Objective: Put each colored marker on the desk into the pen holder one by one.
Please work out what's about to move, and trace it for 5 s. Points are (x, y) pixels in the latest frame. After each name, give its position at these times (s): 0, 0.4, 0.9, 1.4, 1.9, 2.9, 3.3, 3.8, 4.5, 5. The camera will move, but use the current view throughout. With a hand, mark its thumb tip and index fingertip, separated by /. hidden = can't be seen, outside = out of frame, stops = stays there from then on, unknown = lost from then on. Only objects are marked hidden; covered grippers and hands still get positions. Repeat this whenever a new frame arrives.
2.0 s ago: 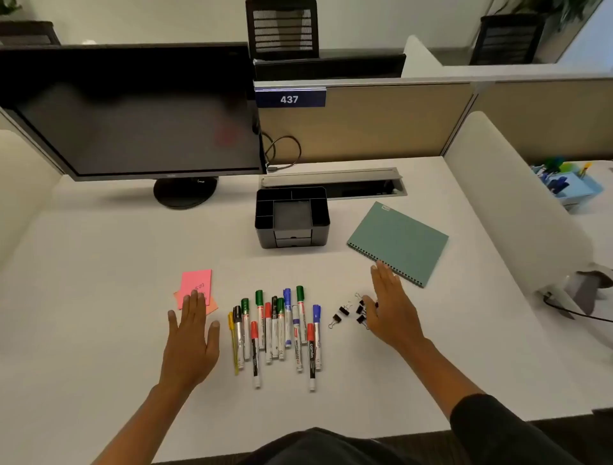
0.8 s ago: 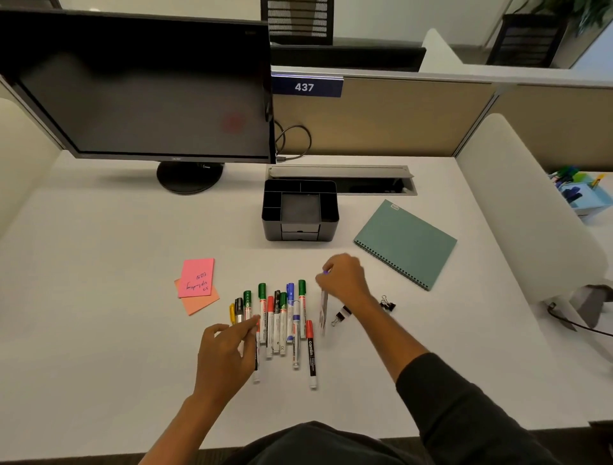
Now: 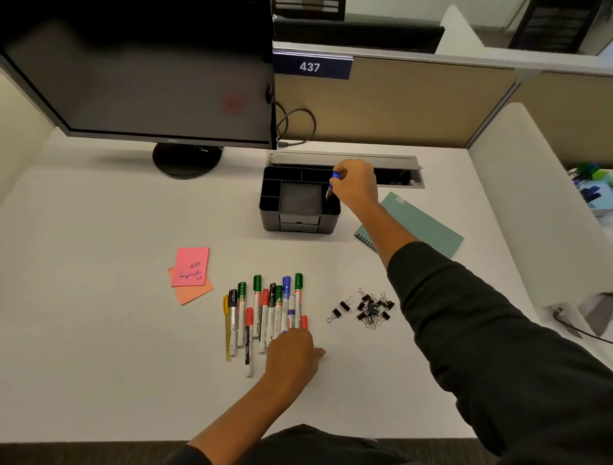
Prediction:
red-capped marker with black label: (305, 326) (308, 332) (323, 289) (335, 234) (337, 190) (334, 195) stops
green-capped marker: (298, 300) (298, 300) (298, 300) (298, 300) (298, 300) (302, 307) (322, 256) (335, 174) (330, 185) (327, 187)
white marker with blue band: (291, 318) (291, 318) (291, 318) (291, 318) (291, 318) (291, 318) (291, 318) (291, 318) (293, 332) (301, 342)
left hand: (323, 345)/(304, 339) (304, 349)/(299, 344) (327, 299)/(311, 305) (340, 246)/(323, 246) (318, 314)/(302, 312) (304, 283)/(295, 271) (318, 241)/(313, 241) (335, 155)/(326, 150) (335, 175)/(322, 174) (332, 176)/(320, 170)
right hand: (334, 180)/(336, 172) (332, 182)/(337, 174) (349, 196)/(349, 194) (343, 217)/(339, 208) (345, 178)/(346, 172) (348, 213)/(353, 199) (355, 254)/(354, 245) (335, 285)/(330, 279) (288, 311)/(290, 294) (290, 315)/(292, 299)

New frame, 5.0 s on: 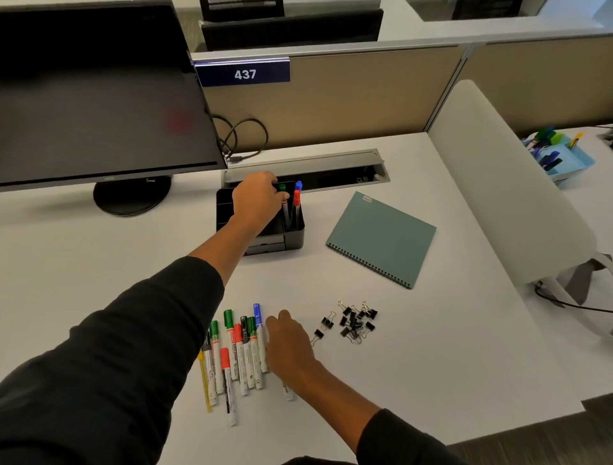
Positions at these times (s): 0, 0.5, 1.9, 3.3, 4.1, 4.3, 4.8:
white marker with blue band: (284, 376) (304, 238) (290, 196) stops
blue-capped marker: (261, 337) (261, 337) (261, 336) (288, 208) stops
green-capped marker: (255, 353) (255, 353) (255, 353) (255, 353) (261, 353) (269, 322) (290, 236)
left hand: (287, 191)/(274, 186) (242, 279)/(243, 279) (268, 311)/(255, 303) (291, 189)/(280, 187) (265, 217)/(258, 211) (253, 251)/(251, 246) (241, 310)/(234, 307)
right hand: (269, 347)/(268, 330) (305, 222)/(307, 212) (306, 205)/(311, 195) (298, 304)/(296, 299) (250, 339)/(255, 325) (249, 338)/(252, 322) (288, 222)/(290, 208)

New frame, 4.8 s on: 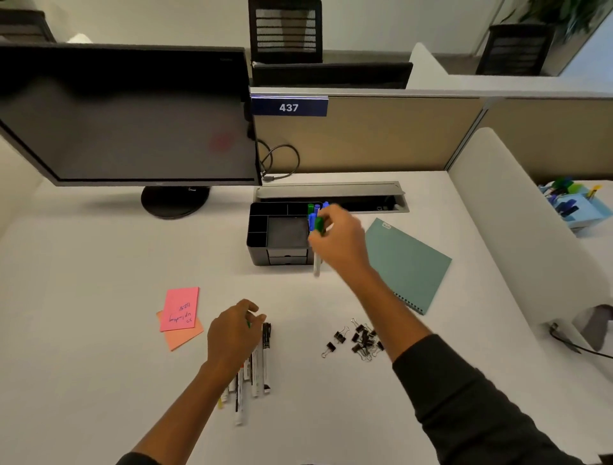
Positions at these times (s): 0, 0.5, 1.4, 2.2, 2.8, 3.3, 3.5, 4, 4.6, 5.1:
green-capped marker: (319, 245) (322, 224) stops
black-capped marker: (266, 358) (265, 357) (282, 316) (314, 228) (314, 235) stops
red-capped marker: (255, 368) (255, 368) (255, 368) (255, 368) (255, 368) (254, 362) (254, 363) (287, 323) (320, 221) (320, 230)
left hand: (262, 313)/(256, 309) (272, 324)/(264, 314) (283, 293)/(279, 289) (316, 213)/(308, 207) (316, 226)/(306, 218) (245, 247)/(243, 245) (221, 272)/(220, 271) (232, 328)/(233, 325) (236, 361)/(228, 354) (234, 362)/(225, 354)
right hand: (316, 235)/(319, 223) (320, 219)/(325, 209) (330, 225)/(340, 213) (353, 259)/(356, 250) (322, 290)/(323, 282) (249, 333)/(255, 326) (249, 339)/(251, 327) (283, 311)/(279, 301) (326, 202)/(326, 198) (320, 223)/(324, 217)

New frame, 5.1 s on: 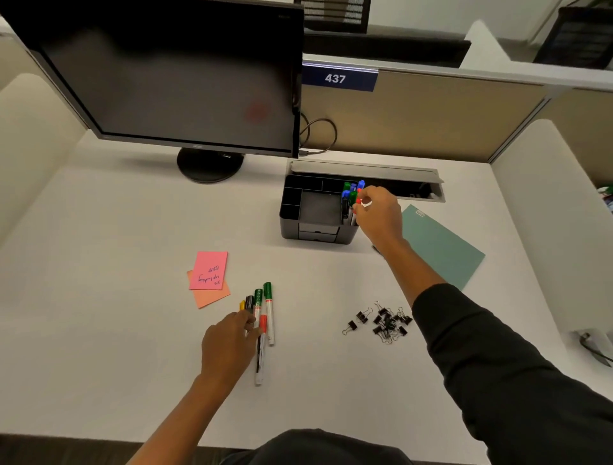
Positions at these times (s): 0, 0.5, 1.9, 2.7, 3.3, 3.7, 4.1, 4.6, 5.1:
red-capped marker with black label: (261, 350) (261, 351) (285, 199) (286, 205) stops
green-capped marker: (269, 313) (269, 313) (269, 313) (281, 307) (269, 262) (270, 197) (285, 202) (284, 211) (282, 209)
green-capped marker: (258, 308) (258, 308) (258, 308) (258, 308) (258, 308) (258, 308) (258, 308) (262, 329) (300, 275)
left hand: (259, 327)/(251, 318) (263, 322)/(261, 325) (285, 184)/(278, 182) (271, 199)/(263, 196) (265, 247)/(260, 244) (264, 187)/(253, 182) (288, 192)/(277, 191) (284, 207)/(276, 204) (269, 214)/(260, 210)
right hand: (357, 202)/(362, 196) (366, 228)/(372, 218) (327, 304)/(324, 298) (279, 315)/(286, 304) (269, 273)/(275, 257) (286, 262)/(301, 238) (286, 303)/(291, 289) (258, 315)/(262, 290) (297, 264)/(295, 251)

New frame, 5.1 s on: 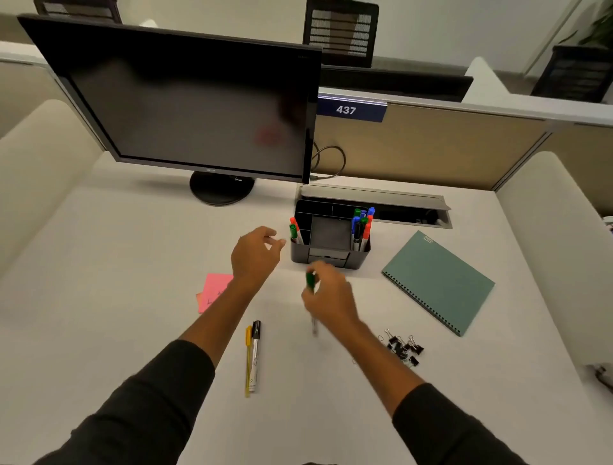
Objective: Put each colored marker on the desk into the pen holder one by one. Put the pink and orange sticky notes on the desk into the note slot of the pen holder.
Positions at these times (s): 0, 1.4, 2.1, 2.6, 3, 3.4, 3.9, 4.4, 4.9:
green-capped marker: (312, 302) (307, 231) stops
black-capped marker: (255, 356) (252, 352) (293, 221) (298, 228) (296, 232) (297, 237) stops
yellow pen: (248, 361) (248, 361) (248, 361) (248, 361) (248, 361) (250, 372) (278, 350) (316, 186) (300, 211)
left hand: (282, 239)/(272, 234) (266, 319)/(257, 318) (289, 205)/(280, 202) (300, 215)/(291, 216) (293, 227)/(292, 230) (276, 237)/(271, 231) (257, 299)/(257, 295) (224, 311)/(222, 305) (208, 304)/(200, 297)
right hand: (308, 290)/(307, 277) (309, 229)/(312, 210) (351, 279)/(352, 264) (299, 325)/(296, 318) (253, 340)/(265, 333) (248, 335)/(254, 319) (267, 329)/(268, 324) (331, 171)/(328, 161) (305, 198)/(299, 195)

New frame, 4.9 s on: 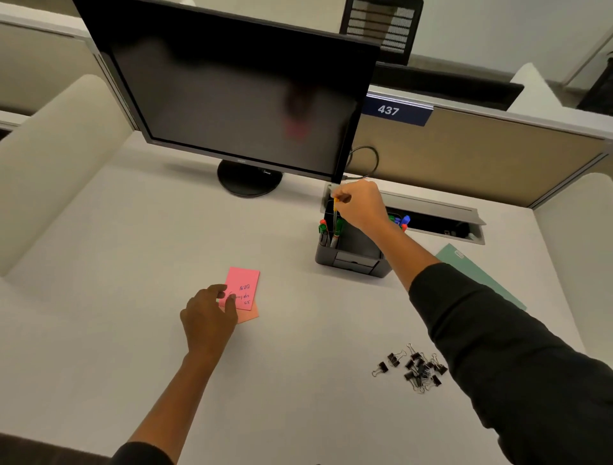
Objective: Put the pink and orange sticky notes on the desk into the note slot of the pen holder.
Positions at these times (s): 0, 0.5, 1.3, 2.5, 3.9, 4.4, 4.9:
pink sticky note pad: (239, 289) (244, 283) (273, 265) (351, 205) (348, 216) stops
orange sticky note pad: (245, 314) (245, 314) (245, 314) (255, 312) (440, 180) (406, 208) (398, 217)
left hand: (231, 299)/(223, 291) (252, 300)/(224, 290) (261, 268)/(258, 263) (264, 323)/(237, 281) (330, 209)/(330, 207) (292, 282)/(294, 278) (305, 304)/(309, 302)
right hand: (340, 201)/(334, 197) (328, 213)/(323, 206) (308, 230)/(307, 210) (357, 200)/(356, 200) (419, 175)/(413, 169) (406, 205)/(396, 203) (396, 213)/(392, 209)

